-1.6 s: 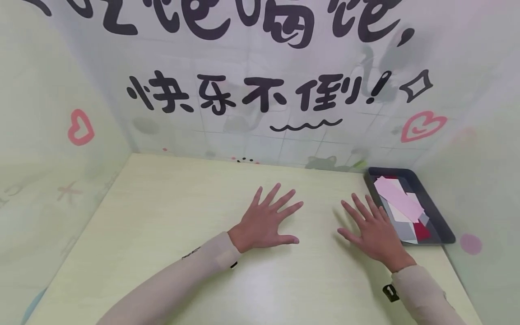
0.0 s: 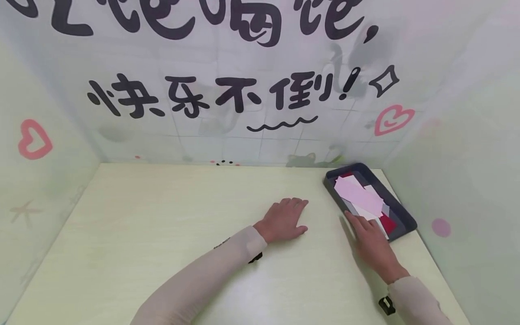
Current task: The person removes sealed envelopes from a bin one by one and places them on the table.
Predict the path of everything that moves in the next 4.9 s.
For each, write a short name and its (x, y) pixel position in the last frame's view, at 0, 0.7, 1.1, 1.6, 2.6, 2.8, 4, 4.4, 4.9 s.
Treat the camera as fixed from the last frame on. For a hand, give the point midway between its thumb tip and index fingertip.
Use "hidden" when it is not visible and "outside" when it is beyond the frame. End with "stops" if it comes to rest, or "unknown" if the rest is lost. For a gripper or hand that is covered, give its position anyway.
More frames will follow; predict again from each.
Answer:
dark gray plastic tray: (370, 202) (349, 213) (337, 216) (313, 216) (261, 227) (257, 229) (249, 235) stops
pink envelope: (359, 196) (337, 208) (325, 213) (301, 216) (249, 231) (245, 233) (237, 240) stops
cream white envelope: (362, 205) (342, 216) (331, 221) (304, 220) (251, 230) (247, 232) (239, 238) stops
gray envelope: hidden (351, 230) (343, 233) (320, 233) (269, 246) (266, 248) (258, 254) stops
left hand: (299, 214) (295, 198) (283, 202) (256, 214) (201, 238) (197, 240) (190, 241) (192, 226) (193, 225)
right hand: (344, 225) (334, 241) (329, 245) (314, 248) (280, 255) (277, 257) (270, 266) (262, 242) (239, 232)

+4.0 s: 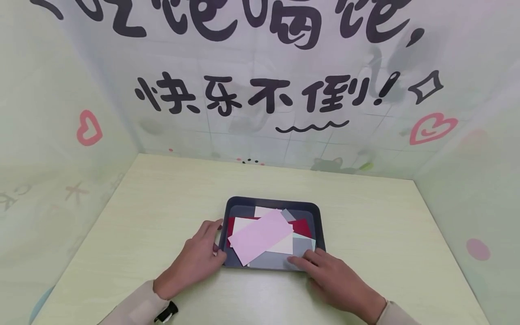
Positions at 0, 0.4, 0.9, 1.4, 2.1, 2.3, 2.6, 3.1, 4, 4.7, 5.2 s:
pink envelope: (261, 237) (261, 239) (261, 239) (261, 239) (263, 238) (266, 232) (273, 222) (302, 197) (334, 196) stops
left hand: (215, 234) (218, 220) stops
right hand: (292, 267) (285, 242) (263, 230) (253, 238) (255, 240) (258, 234) (265, 225) (291, 200) (320, 192) (319, 195) (316, 194)

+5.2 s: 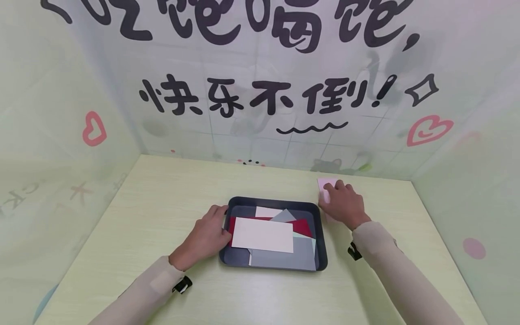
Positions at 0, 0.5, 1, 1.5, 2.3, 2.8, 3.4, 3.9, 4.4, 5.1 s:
cream white envelope: (263, 235) (263, 235) (263, 235) (263, 234) (267, 232) (273, 224) (291, 207) (321, 193) (343, 194) (361, 203)
right hand: (316, 194) (296, 200) (264, 223) (252, 239) (253, 237) (259, 230) (280, 212) (308, 198) (332, 197) (348, 199)

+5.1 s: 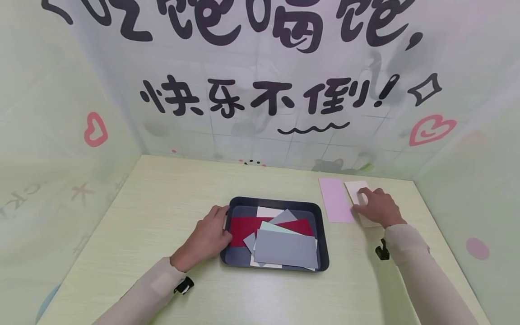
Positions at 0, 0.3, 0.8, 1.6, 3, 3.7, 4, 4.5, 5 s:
right hand: (349, 199) (349, 199) (344, 200) (339, 199) (292, 205) (268, 252) stops

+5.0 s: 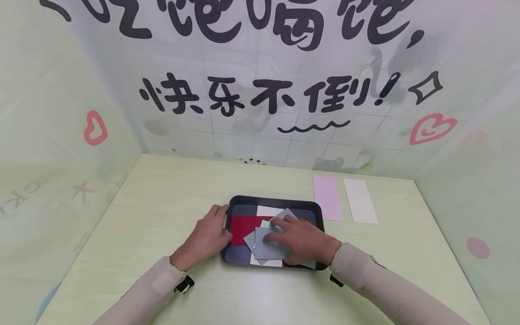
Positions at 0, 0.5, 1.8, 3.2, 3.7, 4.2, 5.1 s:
gray envelope: (286, 245) (286, 240) (351, 194) (380, 201) (381, 203) stops
right hand: (267, 249) (266, 246) (337, 194) (365, 195) (365, 195) (368, 196) (317, 190)

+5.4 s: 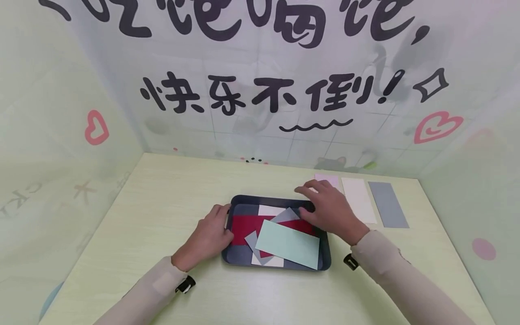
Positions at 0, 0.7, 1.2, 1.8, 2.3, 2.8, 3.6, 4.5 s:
mint green envelope: (288, 244) (287, 244) (287, 243) (288, 239) (287, 228) (307, 214) (360, 225) (366, 263)
right hand: (291, 200) (264, 240) (266, 248) (266, 244) (269, 234) (291, 218) (342, 224) (343, 250)

